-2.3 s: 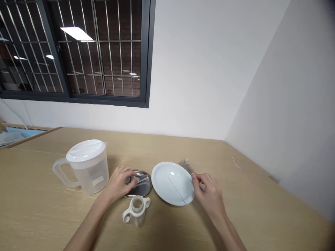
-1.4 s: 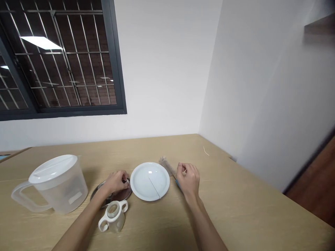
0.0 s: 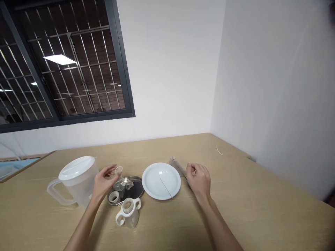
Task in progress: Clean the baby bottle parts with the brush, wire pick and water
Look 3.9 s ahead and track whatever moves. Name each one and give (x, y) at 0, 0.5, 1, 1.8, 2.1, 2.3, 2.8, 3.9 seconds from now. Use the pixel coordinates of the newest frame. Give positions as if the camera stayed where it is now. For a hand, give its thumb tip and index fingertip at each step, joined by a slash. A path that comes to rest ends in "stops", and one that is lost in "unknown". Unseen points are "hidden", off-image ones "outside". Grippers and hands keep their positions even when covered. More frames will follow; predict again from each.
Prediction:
clear straw insert with round top: (118, 172) (112, 184) (119, 189) (127, 202) (127, 203) (127, 206) (127, 205) (129, 203)
clear silicone nipple: (129, 184) (129, 184) (129, 184) (129, 184) (129, 184) (129, 184) (129, 184) (123, 187)
left hand: (120, 172)/(117, 166) (112, 187)/(108, 177) (118, 192)/(116, 182) (129, 205)/(128, 196) (129, 205)/(128, 195) (128, 207)/(129, 199) (128, 207)/(129, 198) (112, 197)/(113, 187)
right hand: (190, 165)/(189, 170) (189, 165)/(189, 170) (189, 165)/(189, 171) (187, 166)/(188, 171) (187, 166)/(188, 171) (186, 166)/(187, 171) (186, 166)/(186, 171) (128, 187)/(125, 182)

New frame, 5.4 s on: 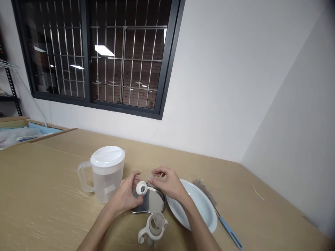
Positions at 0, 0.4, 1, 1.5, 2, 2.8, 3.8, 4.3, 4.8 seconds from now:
white screw collar ring: (141, 188) (142, 189) (142, 188) (143, 186) (143, 185) (144, 185) (144, 180) (150, 186) (163, 209)
clear silicone nipple: (156, 177) (145, 185) (144, 188) (144, 185) (144, 184) (146, 184) (146, 179) (152, 185) (168, 206)
left hand: (140, 195)/(142, 175) (143, 195)/(142, 173) (142, 194)/(143, 173) (141, 191)/(143, 174) (142, 190)/(145, 178) (143, 191)/(144, 177) (144, 187)/(138, 174) (149, 194)/(140, 178) outside/(156, 208)
right hand: (150, 179)/(152, 174) (144, 189)/(144, 181) (145, 192)/(143, 181) (149, 185)/(146, 178) (151, 185)/(147, 181) (149, 187)/(148, 182) (154, 169)/(154, 171) (156, 178)/(146, 181) (165, 217)/(161, 204)

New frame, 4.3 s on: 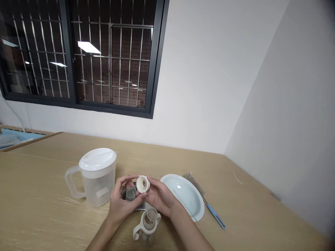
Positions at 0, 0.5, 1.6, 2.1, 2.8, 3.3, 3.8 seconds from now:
white screw collar ring: (143, 184) (155, 204) (149, 216) (145, 216) (146, 219) stops
clear silicone nipple: (144, 183) (160, 201) (151, 210) hidden hidden hidden hidden
left hand: (142, 192)/(132, 178) (145, 247)/(149, 205) (148, 241)/(149, 216) (148, 242)/(150, 213) (146, 241)/(153, 213) (147, 241)/(153, 213) (146, 240)/(150, 214)
right hand: (147, 176)/(138, 180) (157, 212)/(154, 200) (160, 218)/(141, 219) (146, 224)/(149, 220) (155, 219)/(144, 224) (157, 216)/(144, 223) (138, 210)/(154, 216)

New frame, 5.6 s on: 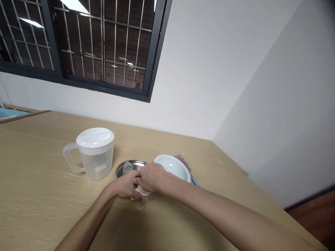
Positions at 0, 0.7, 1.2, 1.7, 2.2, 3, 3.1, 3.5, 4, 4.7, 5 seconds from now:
clear plastic bottle cap: (128, 168) (128, 168) (128, 168) (128, 168) (128, 168) (128, 168) (128, 168) (128, 168) (126, 167) (159, 169) (150, 180)
right hand: (136, 180)/(144, 183) (138, 190)/(143, 187) (151, 193)/(137, 185) (141, 186)/(145, 188) (150, 199)/(139, 183) (145, 194)/(150, 185) (145, 196)/(150, 185) (151, 160)/(150, 161) (123, 168)/(130, 166) (158, 173)/(159, 161) (151, 187)/(149, 171)

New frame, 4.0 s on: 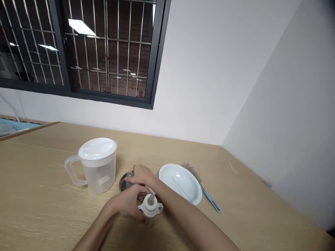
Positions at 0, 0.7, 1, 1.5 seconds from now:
clear plastic bottle cap: (130, 178) (164, 183) (155, 195) (154, 197)
left hand: (144, 226)/(152, 207) (150, 223)/(156, 203) (149, 222)/(155, 205) (149, 221)/(155, 205)
right hand: (126, 180)/(134, 178) (164, 187)/(164, 172) (156, 204)/(153, 184) (155, 206)/(154, 195)

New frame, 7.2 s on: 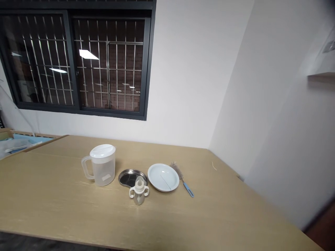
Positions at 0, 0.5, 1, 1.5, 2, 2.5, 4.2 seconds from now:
clear plastic bottle cap: (140, 182) (140, 182) (139, 182) (140, 184) (140, 184) (140, 184) (155, 164)

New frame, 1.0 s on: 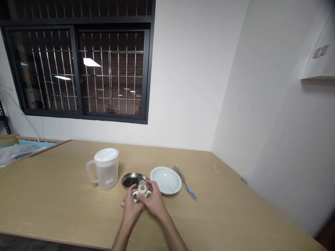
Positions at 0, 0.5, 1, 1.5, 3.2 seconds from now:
clear plastic bottle cap: (142, 185) (143, 187) (143, 187) (143, 187) (157, 167)
left hand: (144, 198)/(136, 186) (144, 199)/(137, 186) (145, 199)/(138, 187) stops
right hand: (141, 196)/(146, 182) (137, 196)/(143, 186) (138, 194)/(144, 186) (139, 193)/(142, 187) (153, 170)/(157, 163)

